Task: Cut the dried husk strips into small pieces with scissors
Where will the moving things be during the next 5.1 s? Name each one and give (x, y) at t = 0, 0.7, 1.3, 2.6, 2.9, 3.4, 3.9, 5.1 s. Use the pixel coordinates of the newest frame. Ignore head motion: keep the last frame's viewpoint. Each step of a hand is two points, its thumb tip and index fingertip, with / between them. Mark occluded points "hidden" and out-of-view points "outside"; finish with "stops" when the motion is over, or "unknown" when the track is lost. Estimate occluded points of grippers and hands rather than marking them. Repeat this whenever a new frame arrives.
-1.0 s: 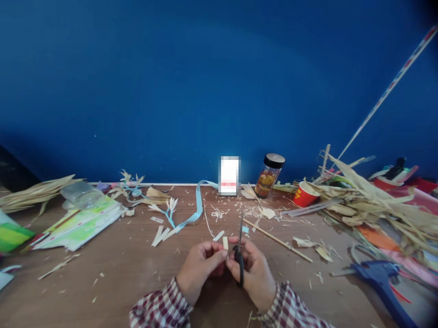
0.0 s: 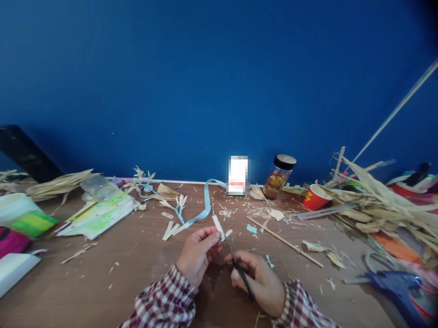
pale husk strip: (218, 227) (218, 227) (219, 228) (218, 230) (218, 230) (218, 230) (217, 231) (222, 236)

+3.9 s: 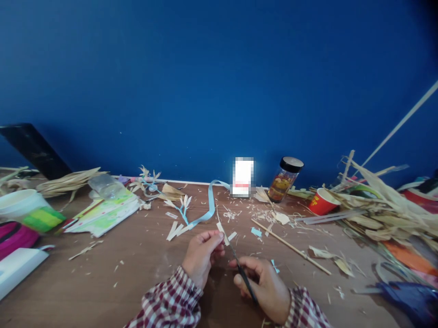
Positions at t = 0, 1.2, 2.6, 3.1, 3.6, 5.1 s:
pale husk strip: (222, 233) (227, 238) stops

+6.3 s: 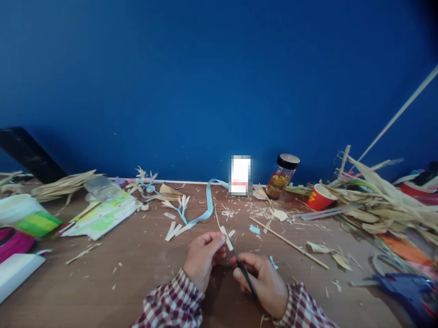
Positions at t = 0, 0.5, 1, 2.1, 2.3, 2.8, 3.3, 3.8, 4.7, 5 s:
black-handled scissors: (239, 263) (240, 262) (240, 263) (242, 257) (240, 259) (254, 244) (253, 244) (252, 247) stops
pale husk strip: (170, 231) (170, 231) (170, 231) (170, 231) (170, 231) (170, 231) hidden hidden (196, 224) (205, 231)
pale husk strip: (174, 231) (174, 231) (174, 231) (174, 231) (174, 231) (174, 231) hidden hidden (198, 221) (209, 233)
left hand: (227, 235)/(225, 238) (226, 234)/(225, 239) (226, 235)/(225, 239) (226, 234)/(224, 237) (226, 234)/(222, 235) (227, 233)/(227, 233) (191, 220)/(193, 217) (176, 229)/(173, 232) (196, 224)/(193, 223) (207, 231)/(204, 229)
right hand: (233, 271)/(229, 264) (235, 271)/(230, 265) (234, 272)/(229, 266) (238, 263)/(232, 260) (236, 266)/(231, 263) (250, 245)/(243, 243) (250, 245)/(242, 243) (248, 249)/(241, 246) (246, 252)/(239, 250) (246, 252)/(239, 248)

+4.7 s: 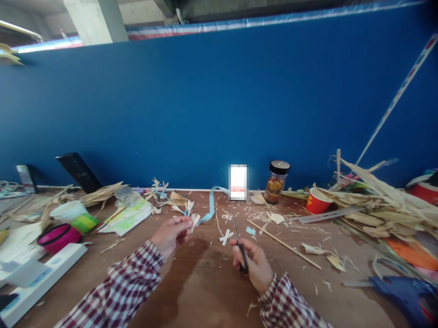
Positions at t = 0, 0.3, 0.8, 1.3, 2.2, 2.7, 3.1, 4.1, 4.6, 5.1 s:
black-handled scissors: (240, 244) (240, 244) (240, 247) (241, 245) (230, 253) (228, 257) stops
pale husk strip: (194, 221) (204, 229) (204, 228) (227, 245) (214, 229) (213, 228) (214, 228) (214, 229) (213, 229) (215, 234)
pale husk strip: (196, 220) (207, 231) (202, 235) (196, 238) stops
left hand: (195, 222)/(193, 222) (205, 229)/(203, 228) (205, 227)/(207, 224) (230, 243)/(230, 233) (218, 233)/(215, 233) (217, 232)/(214, 230) (218, 233)/(216, 231) (218, 233)/(217, 231) (217, 231)/(215, 233) (218, 232)/(217, 237)
right hand: (235, 246)/(231, 245) (234, 245)/(231, 244) (230, 251)/(232, 239) (229, 253)/(232, 239) (225, 259)/(221, 250) (222, 265)/(219, 259) stops

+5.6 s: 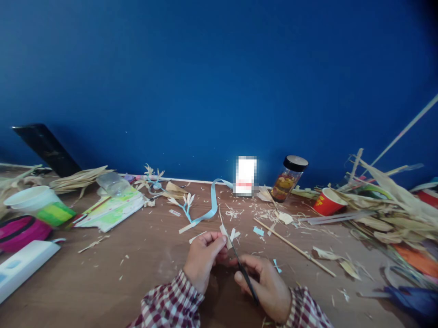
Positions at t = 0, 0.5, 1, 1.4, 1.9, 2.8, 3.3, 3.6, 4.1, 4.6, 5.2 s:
black-handled scissors: (240, 265) (240, 264) (241, 264) (249, 252) (257, 249) (249, 253) (240, 267) stops
pale husk strip: (226, 237) (225, 236) (225, 236) (226, 239) (241, 261) (235, 245) (221, 230) stops
left hand: (230, 236)/(227, 241) (228, 235)/(227, 241) (228, 236)/(226, 241) (230, 238)/(226, 243) (241, 265)/(236, 265) (237, 244)/(234, 251) (222, 231)/(222, 235) (226, 234)/(224, 237) stops
right hand: (234, 275)/(230, 268) (233, 274)/(229, 268) (233, 275)/(229, 269) (241, 262)/(237, 248) (244, 258)/(245, 240) (240, 264)/(238, 248) (237, 280)/(229, 271) (238, 278)/(229, 268) (237, 276)/(229, 268) stops

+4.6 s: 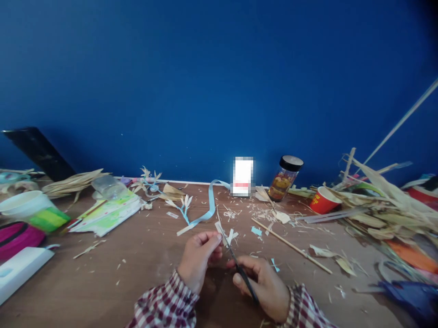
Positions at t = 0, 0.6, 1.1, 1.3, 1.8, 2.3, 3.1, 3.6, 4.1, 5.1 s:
black-handled scissors: (238, 266) (238, 266) (238, 265) (238, 264) (238, 264) (253, 247) (258, 245) stops
pale husk strip: (220, 231) (220, 232) (223, 236) (225, 238) (224, 238) (219, 232) (231, 245) (231, 245) hidden hidden
pale husk strip: (183, 231) (183, 231) (183, 231) (183, 231) (183, 231) (183, 231) (183, 231) (185, 229) (242, 252) (240, 248)
left hand: (223, 234)/(222, 239) (223, 235)/(222, 239) (226, 237)/(225, 242) (228, 239)/(227, 244) (228, 239)/(226, 244) (221, 233)/(219, 238) (185, 218)/(186, 220) (187, 230)/(184, 233) (243, 255)/(238, 256) (241, 248)/(238, 251)
right hand: (233, 278)/(227, 269) (232, 277)/(227, 269) (233, 277)/(227, 268) (232, 279)/(227, 269) (232, 276)/(227, 267) (249, 249)/(242, 244) (252, 247)/(245, 240) (250, 248)/(244, 241) (248, 254)/(249, 232) (244, 254)/(246, 240)

